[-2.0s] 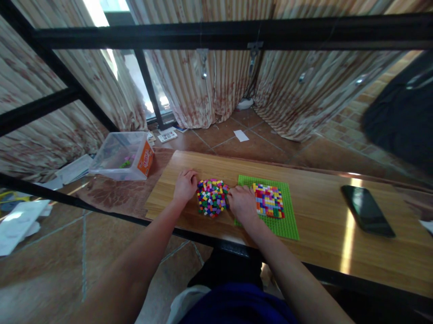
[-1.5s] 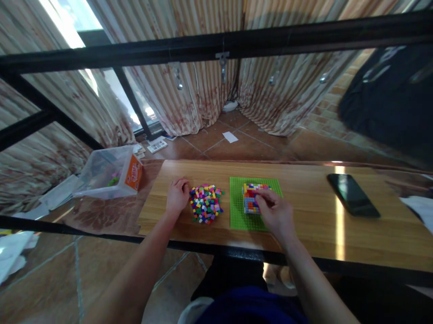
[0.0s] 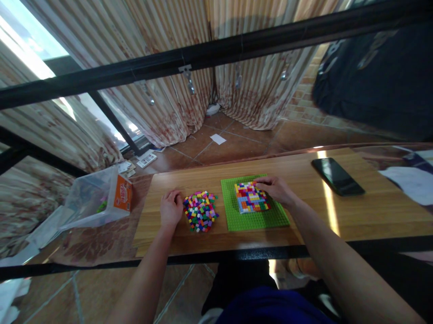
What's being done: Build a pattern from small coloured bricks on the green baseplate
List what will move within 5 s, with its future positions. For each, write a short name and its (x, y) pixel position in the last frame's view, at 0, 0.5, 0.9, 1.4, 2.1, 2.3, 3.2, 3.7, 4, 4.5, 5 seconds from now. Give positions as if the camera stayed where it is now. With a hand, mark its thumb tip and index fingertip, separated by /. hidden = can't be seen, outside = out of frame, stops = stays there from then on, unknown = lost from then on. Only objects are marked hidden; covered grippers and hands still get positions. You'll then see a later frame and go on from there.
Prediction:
small green toy brick: (216, 196) (216, 196) (216, 196) (216, 195) (258, 190) (255, 187) (258, 186) (255, 186) (255, 186) hidden hidden
right hand: (253, 185)/(252, 184) (261, 179)/(260, 178) (222, 198)/(219, 200) (218, 198)/(216, 200) (262, 192)/(257, 191) (259, 188)/(255, 188) (259, 185)/(257, 184) (256, 185)/(256, 185) (255, 185)/(255, 184) (225, 214)/(221, 213) (219, 216)/(216, 218)

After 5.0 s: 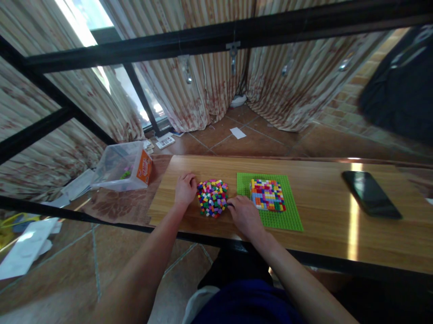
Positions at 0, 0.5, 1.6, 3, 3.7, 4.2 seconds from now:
small blue toy brick: (228, 205) (276, 192) (279, 181) hidden hidden hidden
small toy brick: hidden hidden hidden hidden (222, 212) (242, 209)
right hand: (230, 205)/(227, 206) (277, 193)/(274, 192) (280, 180)/(277, 178) (224, 212)/(219, 212) (225, 216)/(222, 215) (244, 209)/(240, 211)

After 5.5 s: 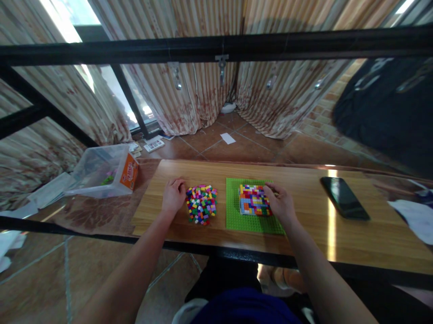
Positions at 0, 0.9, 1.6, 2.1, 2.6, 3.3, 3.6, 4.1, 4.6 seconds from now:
small toy brick: hidden hidden hidden (214, 213) (266, 194) (265, 185) (265, 186) (263, 186) hidden
right hand: (265, 187)/(263, 185) (261, 188)/(259, 187) (213, 218)/(211, 216) (216, 213)/(213, 215) (267, 196)/(261, 194) (266, 187)/(259, 179) (266, 187)/(258, 180) (264, 187)/(256, 182) (267, 189)/(263, 182)

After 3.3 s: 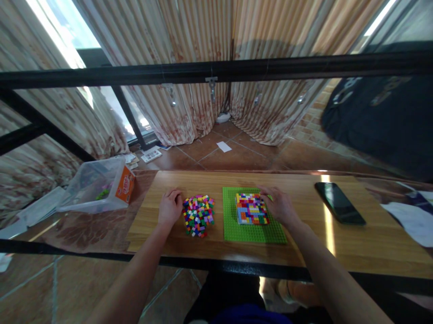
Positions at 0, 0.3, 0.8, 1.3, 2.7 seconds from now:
right hand: (262, 195)/(255, 187) (262, 195)/(255, 188) (261, 195)/(252, 190) (263, 197)/(259, 190) (220, 224)/(214, 222)

